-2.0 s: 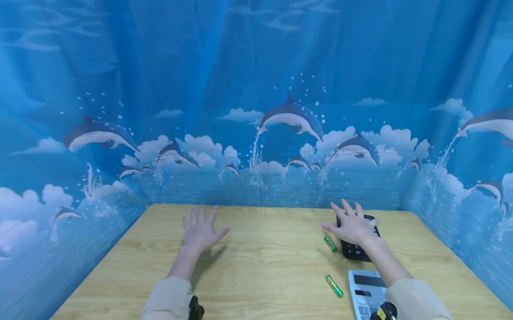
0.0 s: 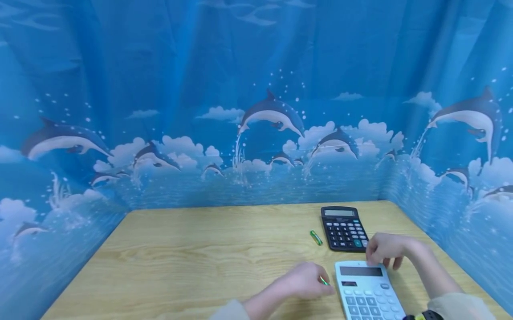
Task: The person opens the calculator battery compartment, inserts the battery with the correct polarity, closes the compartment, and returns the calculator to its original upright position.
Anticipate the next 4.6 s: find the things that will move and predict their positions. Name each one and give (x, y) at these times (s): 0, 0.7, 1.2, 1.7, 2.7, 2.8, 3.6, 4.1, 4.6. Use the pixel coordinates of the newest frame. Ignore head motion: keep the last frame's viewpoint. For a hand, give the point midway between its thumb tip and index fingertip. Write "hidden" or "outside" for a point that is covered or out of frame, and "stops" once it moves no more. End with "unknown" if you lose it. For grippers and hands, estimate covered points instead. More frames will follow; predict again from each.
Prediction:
light blue calculator: (370, 295) (369, 294) (367, 289) (353, 276) (314, 254) (311, 253) (283, 238) (273, 235) (268, 235)
left hand: (331, 290) (347, 312) (346, 303) (331, 284) (292, 249) (288, 247) (261, 236) (251, 238) (244, 239)
right hand: (370, 263) (372, 272) (372, 268) (362, 254) (329, 239) (325, 238) (306, 236) (296, 234) (291, 231)

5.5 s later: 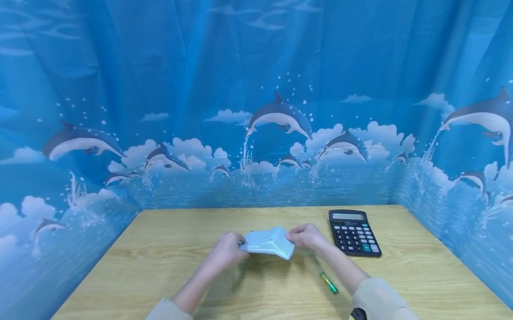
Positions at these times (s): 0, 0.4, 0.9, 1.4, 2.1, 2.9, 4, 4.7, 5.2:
light blue calculator: (267, 244) (264, 249) (264, 255) (264, 259) stops
light blue battery cover: (278, 243) (272, 246) (270, 251) (271, 255) stops
left hand: (245, 250) (242, 258) (242, 271) unknown
right hand: (288, 236) (281, 239) (279, 241) (279, 242) (282, 244) (274, 251) (271, 254) stops

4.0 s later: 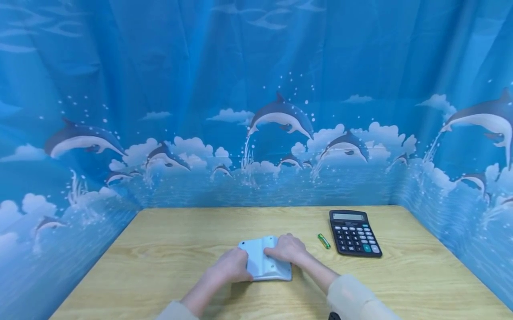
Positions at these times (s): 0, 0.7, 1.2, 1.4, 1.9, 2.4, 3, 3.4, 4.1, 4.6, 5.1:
light blue battery cover: (272, 258) (272, 258) (272, 259) (272, 259) (273, 258) (273, 257) (274, 255) (280, 251) (300, 242) stops
right hand: (272, 253) (271, 254) (270, 254) (270, 253) (271, 252) (273, 249) (276, 249) (281, 247) (301, 240) (306, 244) (305, 246)

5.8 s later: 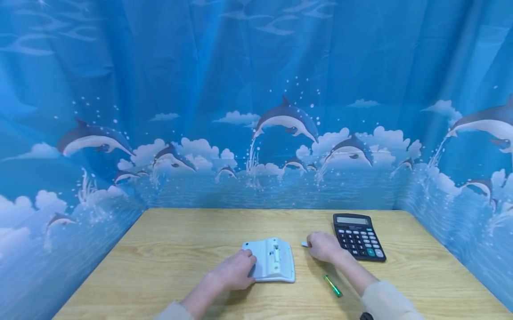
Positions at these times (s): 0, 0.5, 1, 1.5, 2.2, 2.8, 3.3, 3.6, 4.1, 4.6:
green battery: (333, 285) (333, 285) (333, 285) (332, 286) (332, 285) (329, 278) (321, 269) (318, 266) (310, 263) (296, 250)
right hand: (311, 251) (315, 260) (324, 271) (329, 283) (325, 280) (322, 271) (316, 262) (313, 258) (307, 255) (294, 245)

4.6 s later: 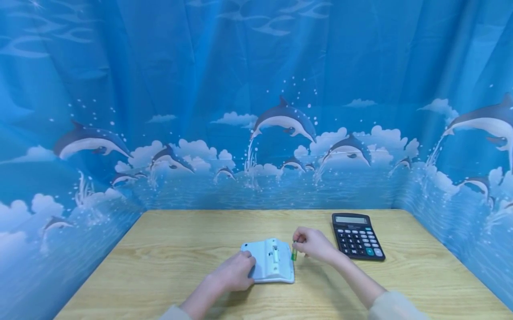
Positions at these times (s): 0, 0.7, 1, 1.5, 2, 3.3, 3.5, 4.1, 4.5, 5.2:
green battery: (295, 251) (279, 250) (277, 252) stops
right hand: (293, 245) (277, 243) (275, 244) stops

